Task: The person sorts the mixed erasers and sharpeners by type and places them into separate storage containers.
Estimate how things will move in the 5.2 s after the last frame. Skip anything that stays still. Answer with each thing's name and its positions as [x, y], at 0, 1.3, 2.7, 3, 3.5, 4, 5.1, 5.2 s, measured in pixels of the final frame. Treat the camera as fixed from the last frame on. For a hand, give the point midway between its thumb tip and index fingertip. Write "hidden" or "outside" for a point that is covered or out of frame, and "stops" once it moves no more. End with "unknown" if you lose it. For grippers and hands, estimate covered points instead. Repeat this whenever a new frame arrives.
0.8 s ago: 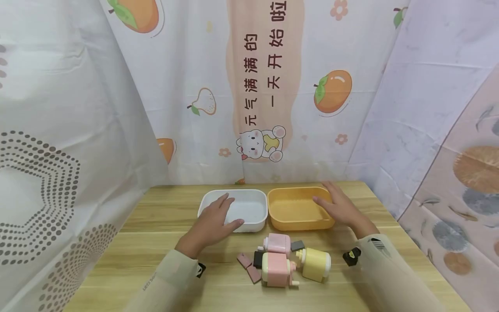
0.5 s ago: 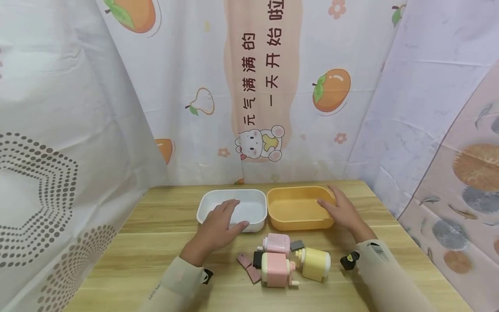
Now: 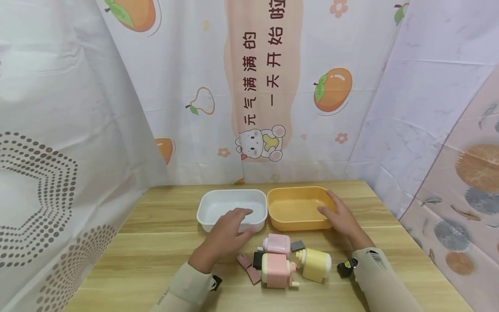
light pink pencil sharpener: [278, 244] [278, 244] [278, 244] [278, 241] [277, 235] [278, 227] [284, 210] [285, 208]
left hand: [253, 222] [271, 245] [275, 248] [275, 245] [274, 237] [274, 228] [280, 210] [281, 209]

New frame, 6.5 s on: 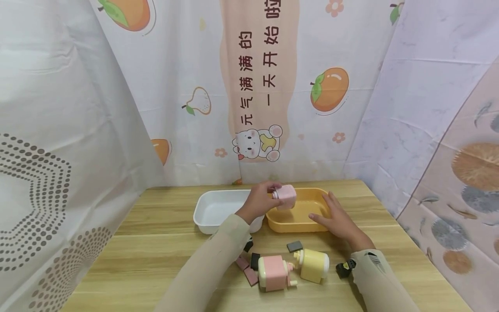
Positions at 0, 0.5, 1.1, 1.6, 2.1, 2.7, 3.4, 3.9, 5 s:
left hand: [282, 195] [282, 197] [284, 200] [284, 202] [284, 202] [283, 203] [290, 206] [273, 205] [268, 235]

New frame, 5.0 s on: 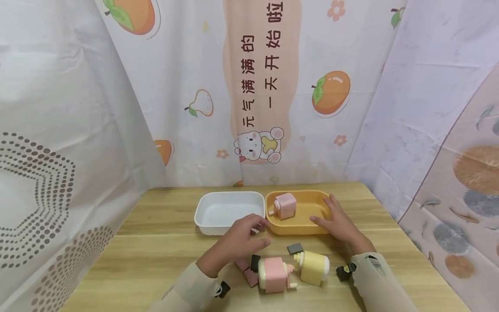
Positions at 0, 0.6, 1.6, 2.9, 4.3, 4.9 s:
salmon pink and cream pencil sharpener: [274, 275] [274, 275] [275, 273] [276, 270] [277, 245] [278, 233]
left hand: [269, 236] [269, 257] [273, 273] [273, 271] [276, 246] [277, 234]

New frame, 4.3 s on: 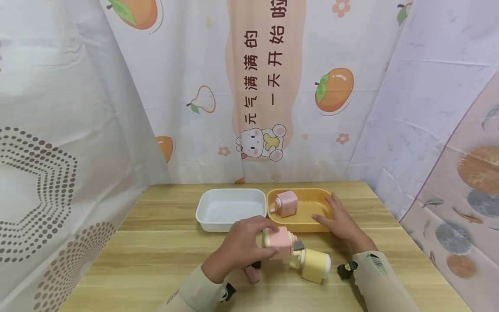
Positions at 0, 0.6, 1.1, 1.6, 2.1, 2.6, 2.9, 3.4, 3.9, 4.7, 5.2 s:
salmon pink and cream pencil sharpener: [278, 243] [280, 230] [282, 219] [284, 210] [284, 206] [283, 203] [283, 203] [285, 203] [286, 205] [286, 210] [286, 212]
left hand: [277, 244] [279, 232] [281, 221] [284, 212] [284, 207] [282, 204] [282, 204] [282, 206] [285, 209] [286, 212] [286, 214]

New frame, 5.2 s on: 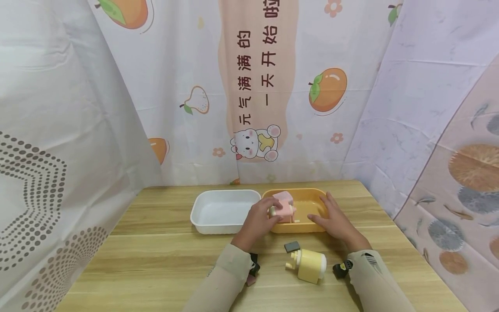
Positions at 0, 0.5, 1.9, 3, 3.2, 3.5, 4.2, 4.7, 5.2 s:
left hand: [281, 215] [281, 216] [280, 216] [284, 214] [286, 214] [290, 216] [299, 227] [306, 236] [313, 251]

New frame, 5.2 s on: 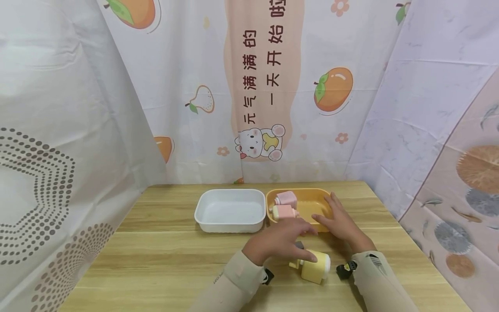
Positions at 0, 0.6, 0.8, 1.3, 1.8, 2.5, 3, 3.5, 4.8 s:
yellow pencil sharpener: [314, 267] [314, 267] [314, 266] [314, 266] [314, 266] [315, 261] [316, 250] [315, 239] [314, 212]
left hand: [317, 251] [317, 261] [317, 265] [318, 268] [317, 268] [317, 262] [318, 251] [319, 237] [313, 213]

